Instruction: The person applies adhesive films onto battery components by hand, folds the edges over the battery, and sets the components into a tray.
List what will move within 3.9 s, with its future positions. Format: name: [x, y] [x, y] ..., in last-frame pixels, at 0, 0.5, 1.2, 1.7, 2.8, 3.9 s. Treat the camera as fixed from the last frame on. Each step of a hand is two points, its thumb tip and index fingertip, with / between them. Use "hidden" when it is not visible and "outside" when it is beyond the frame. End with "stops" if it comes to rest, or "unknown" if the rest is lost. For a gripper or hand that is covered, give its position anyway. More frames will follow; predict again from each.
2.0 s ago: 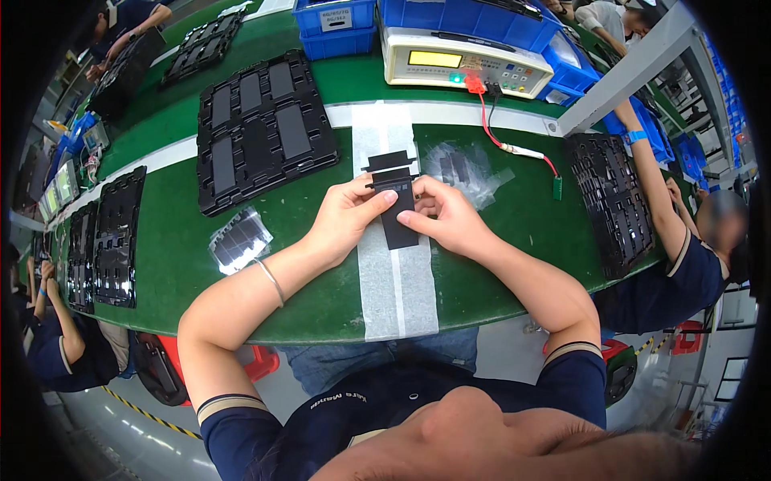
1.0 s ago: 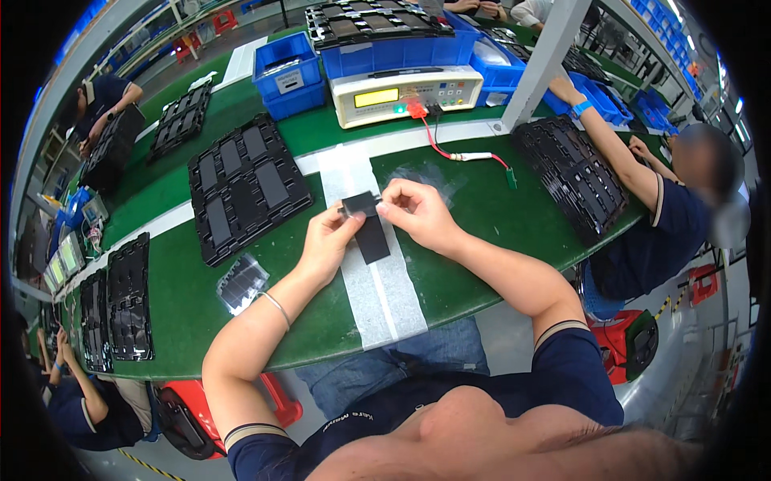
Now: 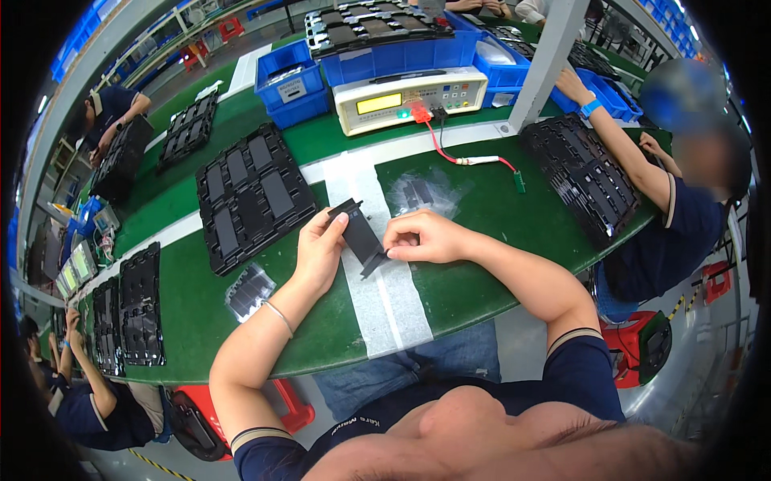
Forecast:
black tabbed adhesive film: [373, 263] [405, 269] stops
clear plastic backing sheet: [376, 266] [409, 273] stops
left hand: [345, 214]/[351, 215] [339, 212]/[342, 210] [332, 213]/[329, 219] [332, 216]/[329, 224] [329, 210]/[324, 211] [337, 220]/[338, 221]
right hand: [390, 257]/[392, 249] [399, 223]/[394, 210] [393, 213]/[393, 211] [390, 213]/[387, 196] [348, 216]/[349, 204] [350, 223]/[360, 218]

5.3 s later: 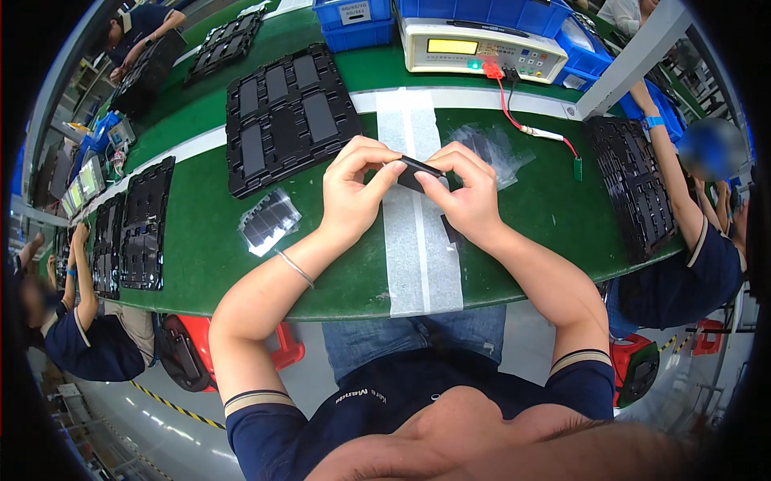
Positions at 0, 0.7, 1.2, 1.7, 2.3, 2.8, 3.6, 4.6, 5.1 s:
black rectangular battery: [418, 178] [423, 169] [419, 184] [411, 183] [411, 185] [405, 170] [416, 186] [409, 191] [413, 203]
black tabbed adhesive film: [420, 166] [426, 159] [420, 156] [407, 159] [405, 179] [401, 164] [423, 151] [418, 155] [426, 172]
left hand: [403, 167]/[400, 160] [417, 185]/[410, 149] [393, 163]/[399, 154] [392, 164]/[391, 163] [414, 191]/[420, 172] [411, 177]/[413, 160] [417, 182]/[429, 193] [412, 177]/[425, 192] [422, 192]/[428, 206]
right hand: [421, 177]/[431, 172] [423, 168]/[435, 170] [418, 171]/[422, 165] [426, 166]/[428, 158] [426, 176]/[432, 172] [407, 192]/[418, 158] [431, 164]/[430, 166] [444, 150]/[427, 156] [427, 168]/[434, 174]

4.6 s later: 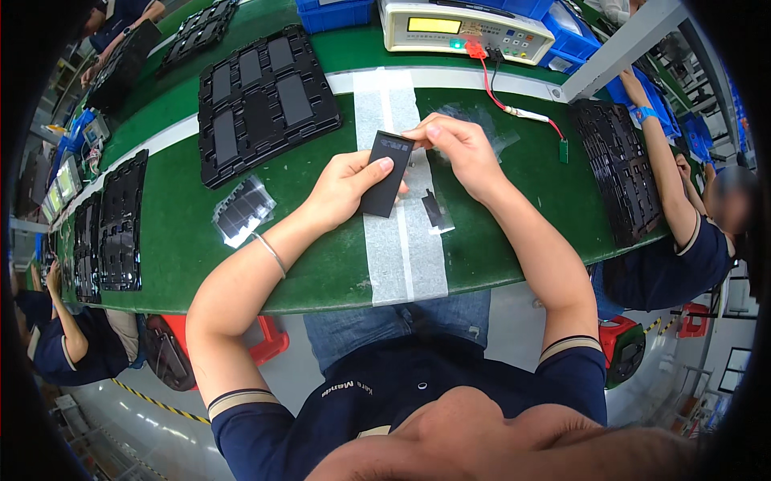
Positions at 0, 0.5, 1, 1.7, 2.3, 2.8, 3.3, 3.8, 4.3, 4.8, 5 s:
black rectangular battery: [385, 174] [390, 186] [397, 187] [392, 181] [387, 145] [249, 113] [257, 115] [255, 110] [258, 118] stops
black tabbed adhesive film: [395, 137] [403, 154] [413, 159] [398, 146] [420, 117] hidden hidden hidden hidden hidden hidden
black tabbed adhesive film: [432, 209] [432, 209] [432, 209] [432, 209] [432, 209] [432, 209] [432, 209] [432, 209] [434, 209] [413, 178] [392, 168]
clear plastic backing sheet: [437, 215] [437, 215] [437, 215] [437, 215] [437, 215] [437, 215] [437, 215] [437, 215] [434, 216] [414, 180] [397, 169]
left hand: [388, 159]/[402, 175] [400, 175]/[406, 190] [404, 182]/[410, 191] [395, 171]/[406, 180] [376, 158]/[383, 152] [240, 100]/[239, 92] [261, 132]/[255, 122] [272, 120]/[263, 106] [397, 196]/[406, 170] [404, 190]/[398, 147] [396, 181]/[393, 153]
right hand: [422, 130]/[405, 138] [405, 150]/[412, 156] [404, 147]/[401, 159] [412, 141]/[413, 154] [427, 128]/[429, 132] [417, 140]/[418, 141] unknown

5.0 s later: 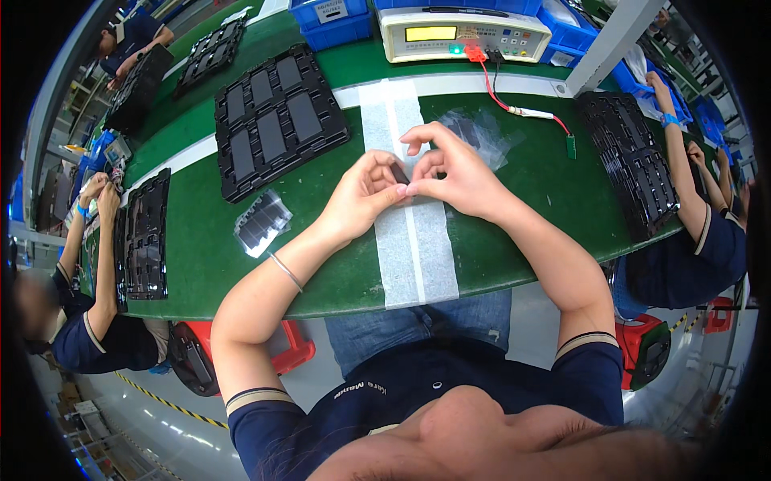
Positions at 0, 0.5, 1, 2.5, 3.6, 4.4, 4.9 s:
black tabbed adhesive film: [400, 176] [408, 178] [413, 192] [402, 200] stops
clear plastic backing sheet: [404, 176] [410, 175] [416, 183] [460, 134] [452, 143] hidden hidden
black rectangular battery: [242, 154] [242, 154] [242, 154] [242, 154] [244, 152] [388, 194] [401, 185]
left hand: [406, 188]/[402, 160] [398, 179]/[398, 180] [406, 193]/[408, 190] [386, 187]/[388, 169] [233, 128]/[238, 124] [387, 173]/[378, 141] [412, 204]/[420, 220]
right hand: [414, 190]/[406, 143] [415, 174]/[418, 167] [416, 174]/[417, 175] [459, 118]/[458, 115] [450, 131]/[450, 130] [397, 188]/[397, 138] [415, 179]/[410, 134]

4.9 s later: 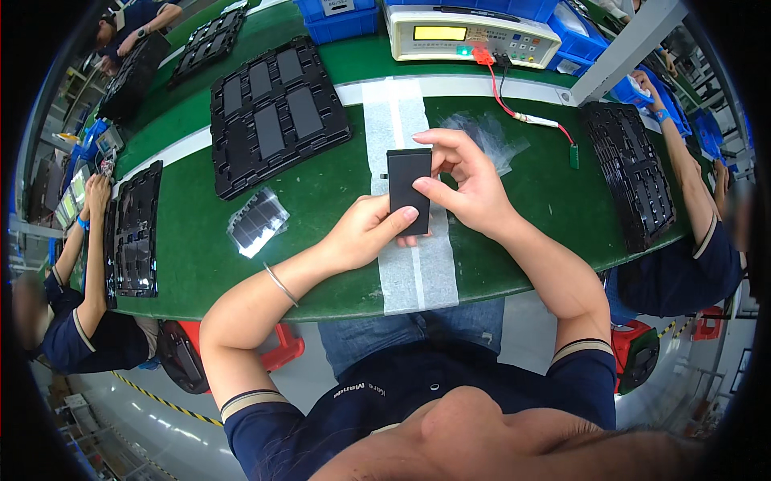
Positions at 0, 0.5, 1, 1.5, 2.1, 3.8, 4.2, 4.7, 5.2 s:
black rectangular battery: [410, 191] [416, 199] [424, 217] [421, 209] [412, 193] [429, 225] [431, 229] [428, 229] [433, 231]
left hand: [416, 208]/[422, 224] [418, 218]/[427, 231] [422, 235]/[434, 250] [426, 226]/[433, 244] [417, 206]/[426, 224] [397, 229]/[402, 242] [400, 231]/[404, 243] [390, 226]/[402, 244] [402, 231]/[406, 245]
right hand: [421, 183]/[418, 137] [441, 169]/[421, 133] [465, 164]/[405, 160] [459, 154]/[406, 150] [424, 180]/[422, 139] [399, 181]/[404, 184] [400, 186]/[408, 189] stops

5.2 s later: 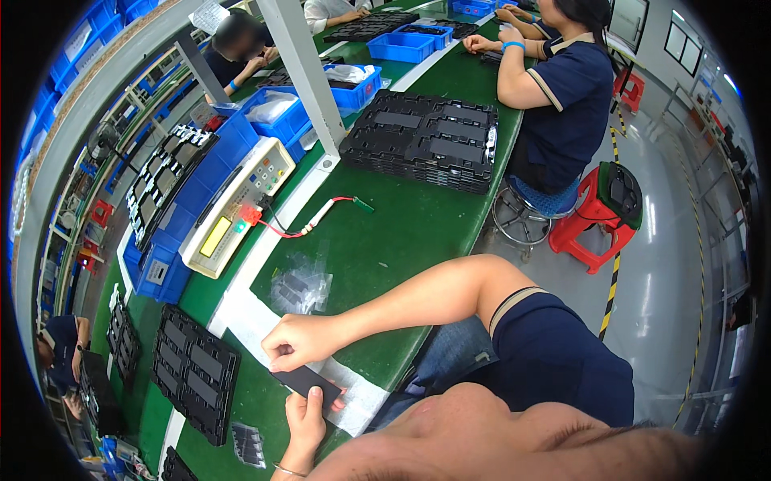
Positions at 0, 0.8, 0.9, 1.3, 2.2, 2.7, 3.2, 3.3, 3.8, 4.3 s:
left hand: [313, 385]/[330, 386] [313, 384]/[329, 385] [313, 386]/[328, 387] [315, 388]/[321, 383] [331, 382]/[347, 386] [327, 385]/[343, 390] [321, 386]/[339, 390] stops

